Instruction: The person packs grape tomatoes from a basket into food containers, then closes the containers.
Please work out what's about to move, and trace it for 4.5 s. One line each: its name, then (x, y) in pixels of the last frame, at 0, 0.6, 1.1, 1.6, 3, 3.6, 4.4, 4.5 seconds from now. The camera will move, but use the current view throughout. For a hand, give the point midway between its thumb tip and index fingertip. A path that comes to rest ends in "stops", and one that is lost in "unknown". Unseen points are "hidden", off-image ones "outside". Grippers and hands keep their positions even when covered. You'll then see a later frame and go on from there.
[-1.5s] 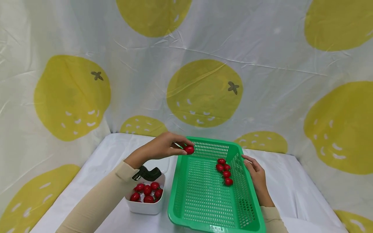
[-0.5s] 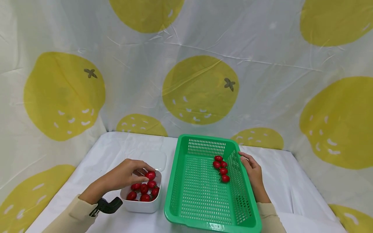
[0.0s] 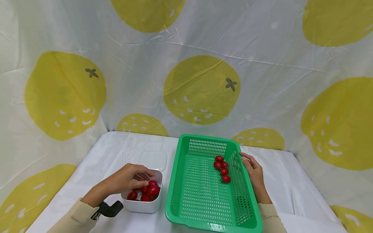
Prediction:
left hand: (155, 181) (155, 181) (158, 177) (167, 169) (216, 149) (229, 151) (224, 156) (225, 157)

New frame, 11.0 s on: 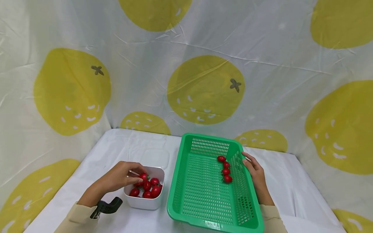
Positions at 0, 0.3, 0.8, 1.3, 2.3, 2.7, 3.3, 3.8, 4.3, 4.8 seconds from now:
left hand: (148, 178) (147, 178) (148, 178) (154, 169) (187, 150) (204, 145) (220, 143) (230, 148) (231, 151) (228, 157)

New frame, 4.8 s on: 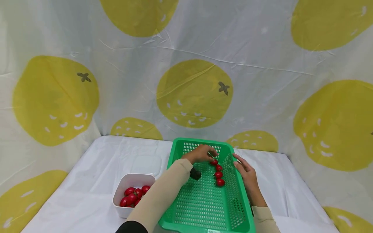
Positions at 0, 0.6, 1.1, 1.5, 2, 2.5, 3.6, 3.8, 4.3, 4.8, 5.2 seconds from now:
red grape tomato: (214, 162) (214, 163) (212, 165) (211, 165) (210, 166) (212, 161) (217, 157) (217, 157) (208, 158) (194, 158) (174, 162)
left hand: (220, 159) (219, 164) (217, 166) (217, 167) (215, 168) (218, 163) (223, 160) (222, 161) (214, 160) (199, 161) (179, 163)

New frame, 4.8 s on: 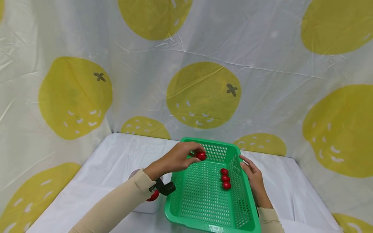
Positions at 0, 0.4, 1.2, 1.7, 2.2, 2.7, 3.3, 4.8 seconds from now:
red grape tomato: (201, 156) (182, 158) (150, 169) (148, 178) (154, 182) (152, 185) stops
left hand: (206, 159) (186, 160) (155, 171) (153, 181) (153, 181) (154, 181) (158, 176) (212, 156)

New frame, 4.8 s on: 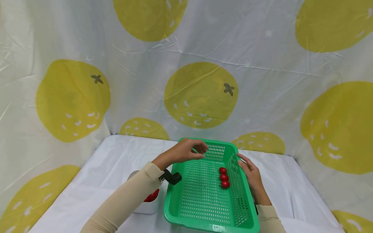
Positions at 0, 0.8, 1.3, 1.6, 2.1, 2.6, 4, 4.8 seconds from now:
left hand: (210, 155) (232, 156) (232, 161) (231, 164) (229, 167) (228, 171) (224, 172) (225, 168)

